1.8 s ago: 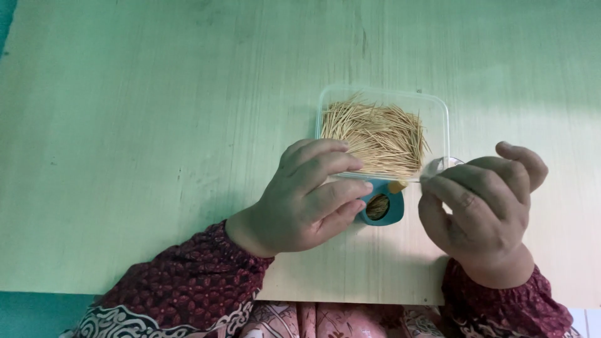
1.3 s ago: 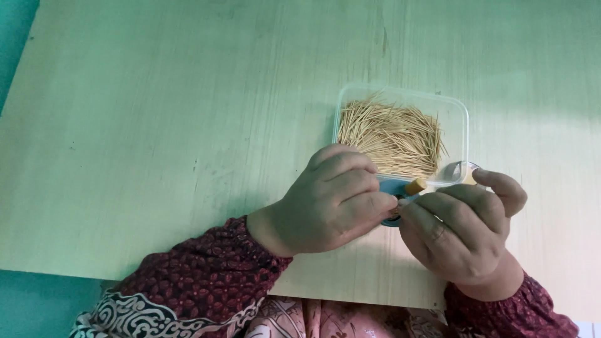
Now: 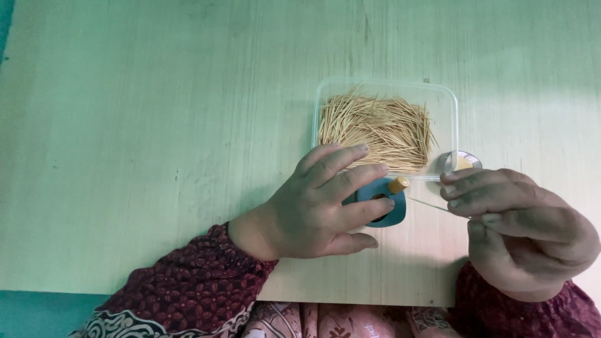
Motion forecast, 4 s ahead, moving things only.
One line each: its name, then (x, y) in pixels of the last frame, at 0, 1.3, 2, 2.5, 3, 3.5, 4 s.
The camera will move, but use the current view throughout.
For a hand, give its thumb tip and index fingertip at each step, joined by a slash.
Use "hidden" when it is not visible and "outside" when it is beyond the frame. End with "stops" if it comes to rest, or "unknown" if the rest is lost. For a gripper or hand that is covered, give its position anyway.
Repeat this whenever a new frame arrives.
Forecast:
wooden toothpick: (439, 207) (425, 213) (408, 209) (395, 207) (394, 222) (404, 218) (393, 220)
left hand: (381, 243)/(386, 207) (386, 232)/(375, 220) (384, 234)/(375, 209) (385, 234)/(376, 208) (387, 236)/(379, 210) (385, 237)/(381, 203) (386, 237)/(381, 203)
right hand: (474, 219)/(494, 223) (450, 222)/(457, 223) (421, 212)/(450, 217) (411, 208)/(420, 218) (408, 230)/(419, 235) (418, 220)/(428, 229) (408, 230)/(417, 234)

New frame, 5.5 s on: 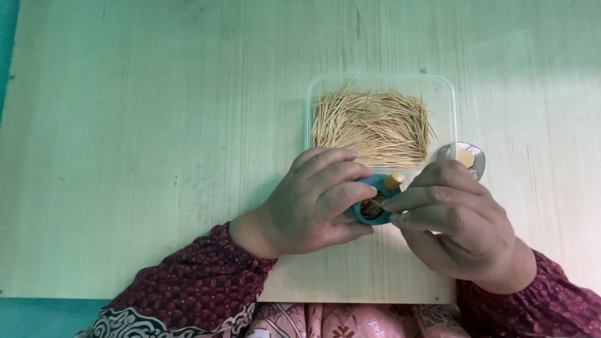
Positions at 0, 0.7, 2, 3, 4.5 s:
wooden toothpick: (381, 206) (384, 209) (384, 199) (381, 207) (379, 219)
right hand: (398, 213)/(406, 221) (406, 212)/(420, 221) (399, 201)/(406, 213) (400, 212)/(413, 224) (408, 230)/(422, 243)

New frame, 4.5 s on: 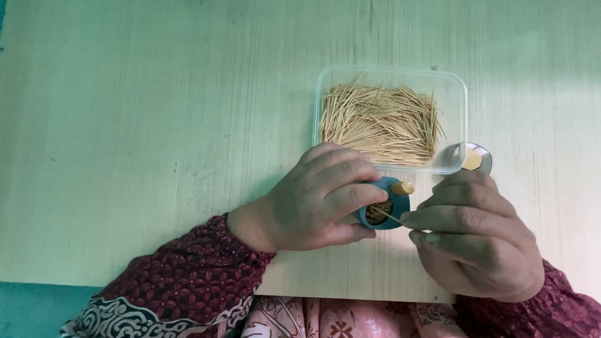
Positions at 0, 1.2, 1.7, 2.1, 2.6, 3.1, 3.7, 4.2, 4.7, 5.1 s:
wooden toothpick: (390, 217) (397, 210) (405, 205) (396, 203) (393, 198) hidden hidden hidden hidden hidden
right hand: (419, 230)/(435, 243) (419, 213)/(437, 231) (436, 210)/(443, 224) (413, 199)/(415, 210) (432, 192)/(407, 196) (407, 189)/(391, 202) (414, 189)/(398, 200) (414, 190)/(393, 200) (409, 189)/(387, 199) (406, 185)/(386, 200)

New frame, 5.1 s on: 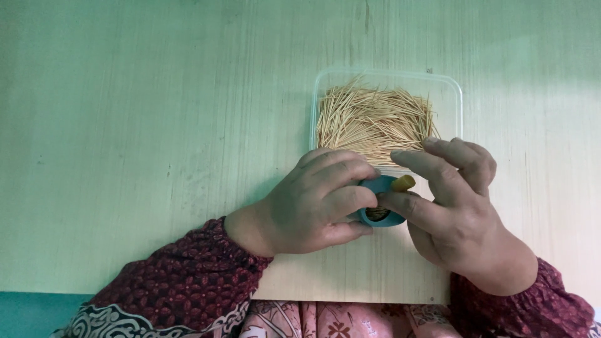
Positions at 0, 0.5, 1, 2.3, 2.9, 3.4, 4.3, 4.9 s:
wooden toothpick: hidden hidden hidden hidden hidden hidden (426, 126) (393, 208)
left hand: (383, 225)/(371, 202) (382, 221)/(371, 201) (380, 225)/(368, 201) (369, 212)/(365, 179) (338, 176)/(328, 169) (343, 183)/(328, 176) (343, 187)/(327, 175) (367, 223)/(363, 206)
right hand: (403, 184)/(384, 198) (417, 189)/(391, 201) (411, 202)/(390, 212) (447, 126)/(438, 132) (434, 121)/(441, 124) (416, 141)/(434, 139) (446, 138)/(450, 143) (422, 202)/(421, 218)

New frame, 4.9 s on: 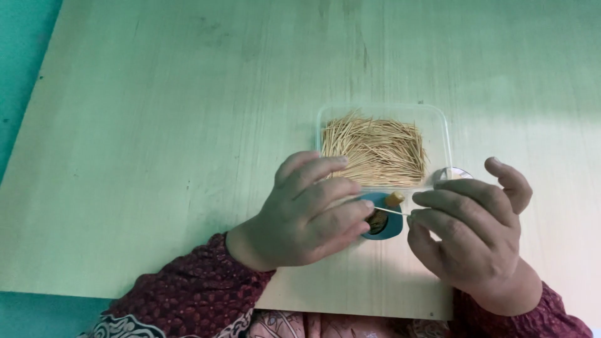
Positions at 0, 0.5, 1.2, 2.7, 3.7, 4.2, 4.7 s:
wooden toothpick: (392, 211) hidden hidden (389, 261) (410, 217) (396, 219) (386, 218)
left hand: (369, 225)/(365, 207) (371, 229)/(383, 235) (386, 240)/(374, 240) (371, 259)/(374, 252) (353, 212)/(361, 212) (362, 217)/(364, 214) (362, 216)/(365, 215)
right hand: (418, 207)/(418, 221) (388, 230)/(399, 235) (402, 242)/(399, 247) (403, 267)/(412, 262) (440, 227)/(442, 232) (409, 220)/(438, 226) (396, 218)/(412, 218)

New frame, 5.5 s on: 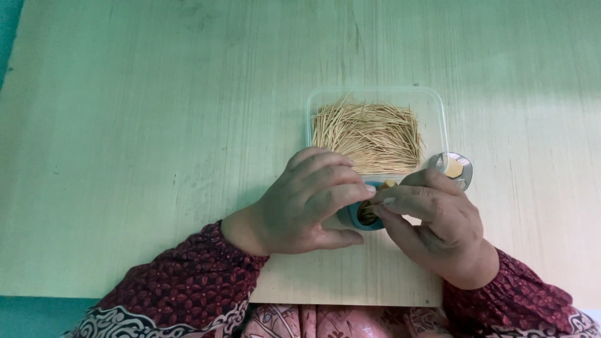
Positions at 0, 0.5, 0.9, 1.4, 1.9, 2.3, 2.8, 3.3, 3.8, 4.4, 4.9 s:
left hand: (368, 239)/(368, 193) (367, 235)/(370, 191) (369, 233)/(368, 192) (369, 231)/(368, 193) (369, 230)/(368, 191) (370, 230)/(368, 192) (356, 236)/(360, 185) (336, 182)/(337, 168) (338, 185)/(331, 176) stops
right hand: (377, 205)/(390, 202) (378, 202)/(376, 207) (393, 202)/(372, 202) (405, 196)/(376, 201) (394, 195)/(367, 206) (389, 189)/(368, 201) (473, 152)/(427, 154) (408, 135)/(411, 135) (388, 148)/(396, 143) (395, 147)/(401, 147) (397, 150)/(400, 153)

